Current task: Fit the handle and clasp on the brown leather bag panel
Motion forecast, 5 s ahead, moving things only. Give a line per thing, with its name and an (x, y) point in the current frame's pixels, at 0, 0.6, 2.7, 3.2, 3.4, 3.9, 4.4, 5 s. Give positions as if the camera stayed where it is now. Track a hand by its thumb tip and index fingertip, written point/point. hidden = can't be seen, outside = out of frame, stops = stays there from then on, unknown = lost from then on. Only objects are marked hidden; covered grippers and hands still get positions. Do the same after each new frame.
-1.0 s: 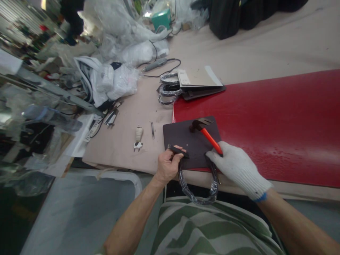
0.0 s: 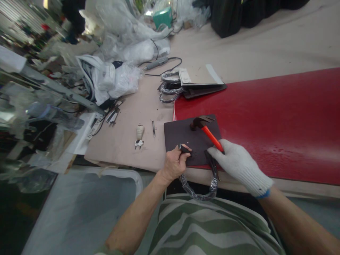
claw hammer with orange and black handle: (212, 137) (245, 118) hidden (214, 135) stops
flat dark metal punch: (184, 149) (186, 148) (178, 141) hidden hidden hidden (147, 137) (147, 137)
thin round metal punch: (154, 128) (154, 128) (154, 128) (154, 128) (153, 126) (161, 130) (186, 148) (189, 149)
left hand: (187, 152)/(190, 150) (188, 153)/(191, 151) (178, 138)/(181, 139) (149, 136)/(150, 133) (154, 129)/(153, 130) (165, 129)/(164, 130) (190, 145)/(187, 146) (191, 151)/(193, 152)
right hand: (211, 149)/(218, 153) (235, 138)/(231, 143) unknown

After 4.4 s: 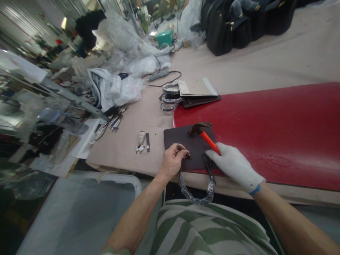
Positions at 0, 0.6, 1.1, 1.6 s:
claw hammer with orange and black handle: (208, 141) (208, 141) (228, 136) (266, 149)
thin round metal punch: (183, 152) (186, 153) (190, 156) (190, 157)
left hand: (188, 150)/(185, 151) (188, 155)/(190, 156) (191, 157)/(194, 158) (191, 158)/(195, 158)
right hand: (208, 151)/(214, 156) (209, 150)/(214, 156) (228, 157)/(231, 162) (239, 178)/(237, 175)

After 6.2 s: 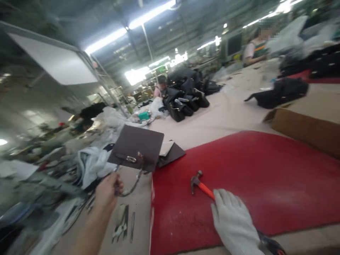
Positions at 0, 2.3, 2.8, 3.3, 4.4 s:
claw hammer with orange and black handle: (207, 191) (175, 218) stops
brown leather panel with metal clasp and handle: (137, 147) (167, 217) (166, 216) (164, 216) (164, 213)
pronged punch wrapped in white tape: (120, 222) (120, 222) (120, 222) (117, 217) (136, 232)
left hand: (118, 171)/(119, 178) (148, 227)/(147, 249) (112, 225)/(110, 228) (118, 219)/(113, 225) (134, 235)/(137, 229)
right hand: (217, 200)/(215, 191) outside/(157, 240) unknown

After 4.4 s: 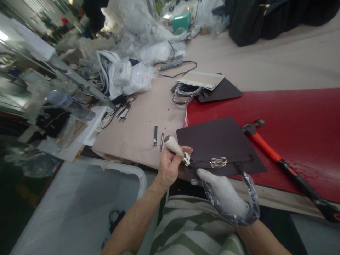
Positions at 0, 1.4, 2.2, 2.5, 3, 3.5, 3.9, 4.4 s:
brown leather panel with metal clasp and handle: (219, 147) (214, 147) (216, 143) (214, 142) (215, 143) (215, 145) (216, 142) (215, 147)
pronged punch wrapped in white tape: (176, 149) (174, 144) (173, 146) (172, 148) (177, 147) (180, 147) (186, 145) (196, 155)
left hand: (183, 152)/(182, 148) (181, 148)/(181, 145) (181, 151)/(183, 146) (180, 153)/(185, 149) (185, 152)/(189, 147) (188, 152)/(191, 148) (191, 152)/(193, 148) (197, 161)/(198, 153)
right hand: (196, 167)/(195, 156) (196, 165)/(198, 166) (198, 167)/(200, 164) (199, 167)/(199, 172) (198, 163)/(198, 166) (196, 162)/(198, 162) (196, 166)/(199, 165) unknown

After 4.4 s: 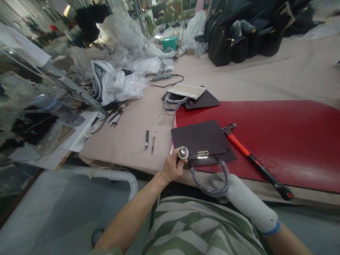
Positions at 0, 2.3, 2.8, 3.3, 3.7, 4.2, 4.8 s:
claw hammer with orange and black handle: (246, 152) (221, 144) (221, 153) (221, 161) (253, 141) (264, 146) (264, 146)
brown leather panel with metal clasp and handle: (202, 142) (202, 142) (202, 142) (202, 142) (202, 142) (206, 142) (187, 144)
pronged punch wrapped in white tape: (183, 154) (182, 153) (184, 152) (185, 155) (185, 155) (176, 156) (186, 136)
left hand: (184, 159)/(185, 152) (184, 159)/(187, 152) (185, 159)/(187, 153) (185, 159)/(187, 153) (186, 160)/(188, 153) (183, 159)/(184, 154) (196, 141)/(196, 139)

